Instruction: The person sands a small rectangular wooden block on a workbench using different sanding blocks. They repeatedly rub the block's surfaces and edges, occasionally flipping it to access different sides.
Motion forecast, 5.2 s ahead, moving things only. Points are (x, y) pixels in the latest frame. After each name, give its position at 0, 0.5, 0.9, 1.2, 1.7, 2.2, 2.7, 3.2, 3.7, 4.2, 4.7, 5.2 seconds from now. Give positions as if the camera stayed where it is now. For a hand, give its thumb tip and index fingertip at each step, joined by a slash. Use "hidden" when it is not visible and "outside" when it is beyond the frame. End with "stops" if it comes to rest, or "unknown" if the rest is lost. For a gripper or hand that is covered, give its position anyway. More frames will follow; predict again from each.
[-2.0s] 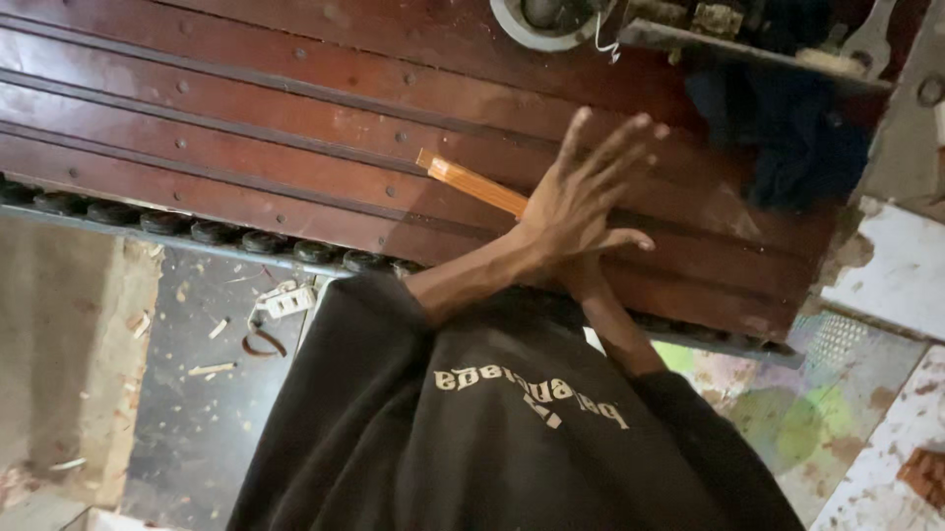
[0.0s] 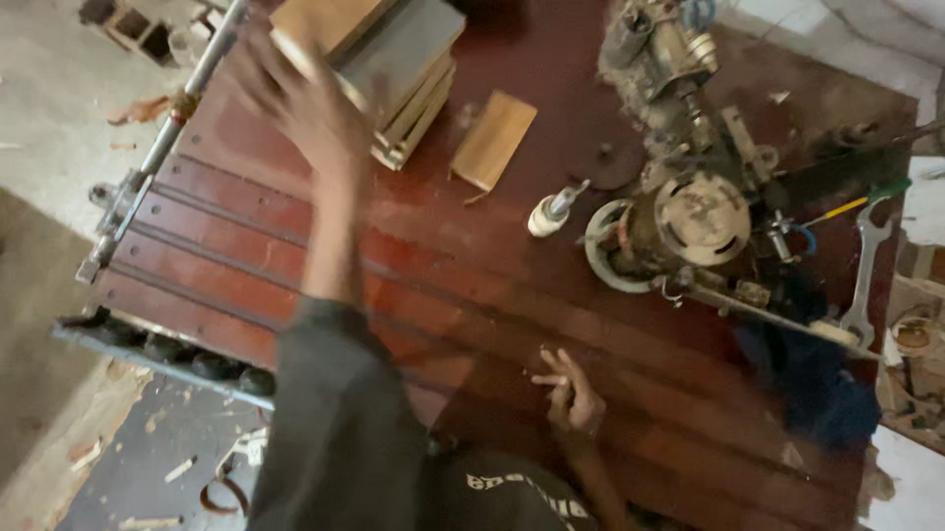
wood-grain rectangular block: (328, 21) (449, 289) (539, 289) (566, 307) (550, 281) (566, 297) (569, 310) (590, 317) (497, 242) (443, 241) (451, 226) (470, 231)
left hand: (393, 82)/(317, 31) (496, 284)/(476, 235) (509, 350)/(505, 361) (481, 178)/(457, 146) (510, 289)/(507, 264) (521, 304)/(517, 277) (525, 311)/(517, 290) (539, 319)/(538, 303) (467, 196)/(470, 172) (404, 234)/(413, 208) (453, 239)/(404, 205) (468, 255)/(475, 195)
right hand: (565, 378)/(567, 350) (513, 287)/(511, 220) (583, 270)/(530, 271) (583, 285)/(587, 282) (531, 304)/(557, 264) (535, 313)/(566, 275) (538, 328)/(568, 289) (559, 332)/(574, 303) (465, 255)/(476, 229) (427, 276)/(416, 261) (496, 382)/(477, 368) (615, 490)/(611, 453)

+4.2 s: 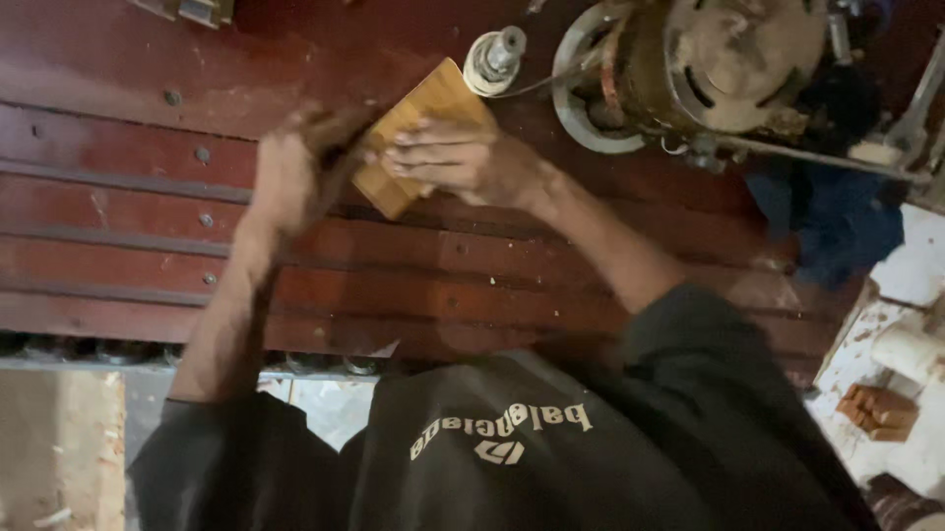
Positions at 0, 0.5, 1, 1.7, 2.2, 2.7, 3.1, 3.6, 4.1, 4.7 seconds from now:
wood-grain rectangular block: (424, 139) (429, 115) (452, 103) (565, 285) (573, 295) (703, 357) (714, 479) (717, 480) (716, 310) (690, 313)
left hand: (367, 145)/(365, 101) (436, 131)/(353, 107) (458, 138)/(446, 44) (776, 400)/(820, 286) (641, 264)/(620, 168) (713, 355)/(743, 346) (703, 480)/(727, 454) (708, 503)/(722, 469) (621, 315)/(654, 259) (625, 295)/(631, 269)
right hand: (416, 190)/(396, 177) (540, 316)/(517, 312) (678, 387)/(672, 354) (570, 281)/(589, 247) (575, 290)/(594, 281) (658, 363)/(676, 321) (683, 489)/(667, 434) (681, 492)/(669, 454) (649, 342)/(669, 290) (658, 275)/(743, 220)

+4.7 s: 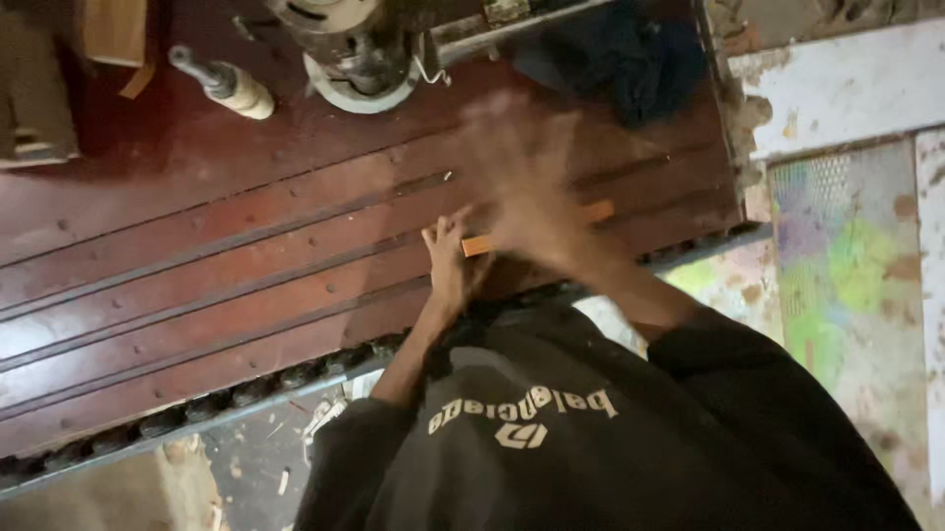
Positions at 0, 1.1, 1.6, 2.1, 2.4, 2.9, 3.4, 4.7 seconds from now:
wood-grain rectangular block: (537, 229) (538, 218) (535, 211) (538, 214) (541, 207) (524, 201) (489, 283) (449, 252)
left hand: (500, 246)/(485, 221) (503, 237)/(498, 213) (494, 253)/(479, 219) (512, 247)/(504, 221) (497, 238)/(491, 213) (502, 226)/(479, 202) (447, 248)/(457, 264) (427, 219)/(394, 161)
right hand: (441, 209)/(457, 120) (535, 195)/(552, 102) (420, 272)/(396, 189) (396, 277)/(367, 187) (424, 250)/(404, 156) (514, 223)/(497, 152) (524, 287)/(503, 248) (493, 247)/(477, 224)

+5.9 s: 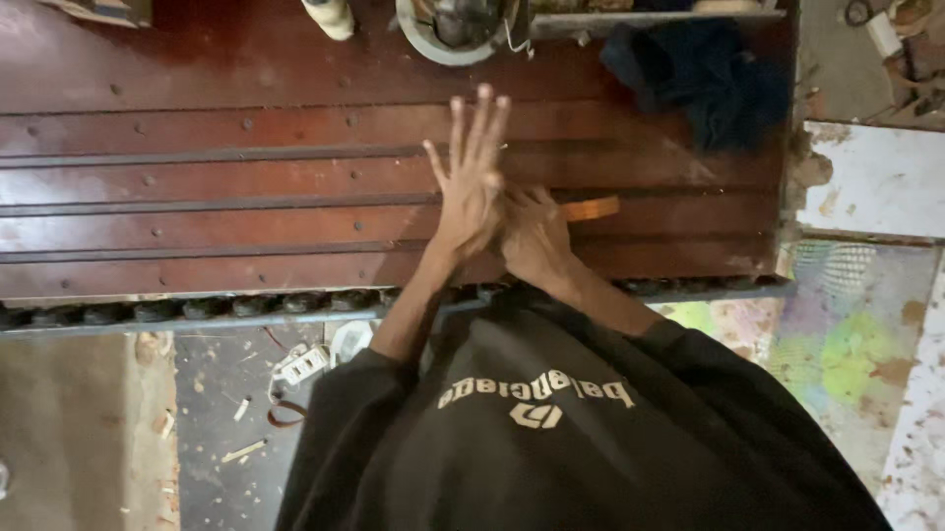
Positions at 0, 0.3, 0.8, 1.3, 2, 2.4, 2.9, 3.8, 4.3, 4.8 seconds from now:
wood-grain rectangular block: (549, 214) (533, 242) (327, 139) outside outside outside outside hidden hidden hidden
gray-faced rectangular block: hidden hidden hidden outside (99, 52) (322, 208) (423, 111) (451, 114) (335, 71) (296, 106)
left hand: (502, 184)/(500, 111) (505, 192)/(488, 127) (388, 147)/(267, 116) outside (46, 52)/outside (321, 171)/(237, 115) (379, 144)/(352, 104) (412, 142)/(391, 122) (269, 35)/(248, 3) (262, 136)/(245, 101)
right hand: (494, 234)/(485, 206) (524, 257)/(534, 178) (422, 219)/(426, 159) (459, 186)/(456, 158) (378, 129)/(368, 76) (329, 200)/(320, 196) (409, 149)/(396, 85) (432, 146)/(425, 103) (314, 106)/(300, 69) (312, 140)/(298, 153)

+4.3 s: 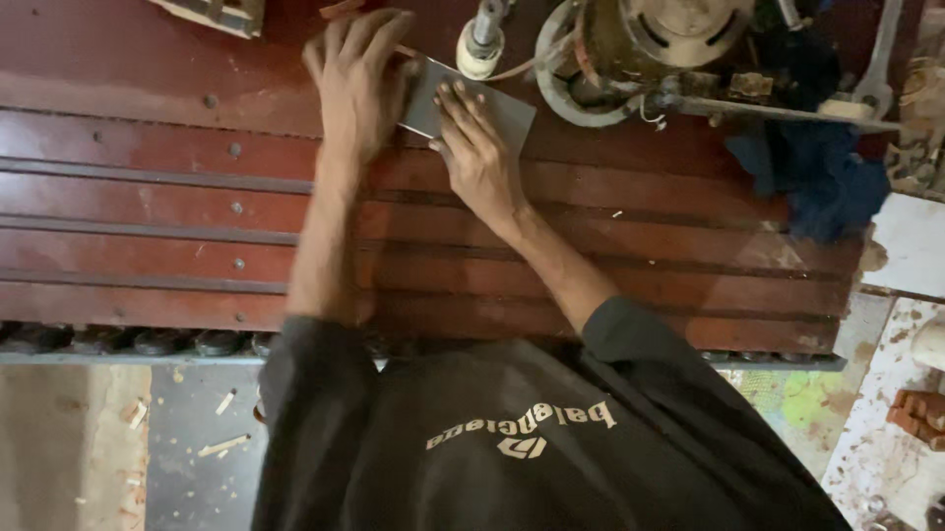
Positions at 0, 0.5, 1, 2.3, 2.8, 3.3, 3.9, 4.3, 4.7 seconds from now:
gray-faced rectangular block: (467, 114) (419, 143) (458, 163) (381, 72) (512, 274) (515, 267) (652, 317) (685, 434) (672, 431)
left hand: (412, 66)/(401, 30) (380, 171)/(369, 130) (440, 172)/(404, 125) (407, 136)/(421, 40) (643, 294)/(625, 261) (552, 245)/(501, 128) (620, 339)/(622, 313) (635, 420)/(630, 401) (628, 429)/(638, 400)
right hand: (435, 144)/(435, 107) (424, 178)/(409, 190) (494, 206)/(460, 182) (621, 291)/(612, 259) (525, 274)/(548, 244) (539, 278)/(547, 266) (645, 330)/(664, 279) (647, 444)/(631, 384) (651, 440)/(634, 370)

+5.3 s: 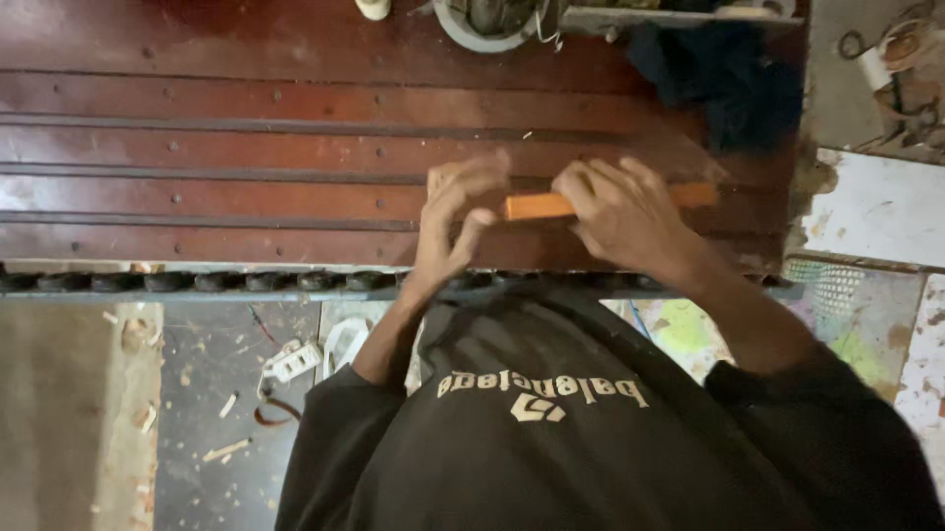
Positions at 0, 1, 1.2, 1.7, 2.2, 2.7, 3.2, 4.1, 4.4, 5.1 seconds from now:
gray-faced rectangular block: (610, 201) (575, 225) (568, 221) (579, 197) (581, 208) (588, 213) (536, 233) (518, 173) (453, 178) (458, 194)
left hand: (503, 222)/(499, 202) (523, 227)/(520, 200) (520, 227)/(517, 196) (527, 220)/(529, 194) (534, 224)/(536, 203) (542, 229)/(541, 204) (485, 210)/(507, 218) (504, 201)/(499, 172) (337, 207)/(243, 69) (589, 178)/(583, 84)
right hand: (566, 225)/(562, 190) (439, 212)/(443, 125) (563, 157)/(592, 87) (455, 180)/(464, 64) (537, 165)/(568, 85) (588, 163)/(643, 60) (556, 255)/(557, 206) (527, 228)/(551, 159) (493, 200)/(499, 173) (504, 209)/(513, 175)

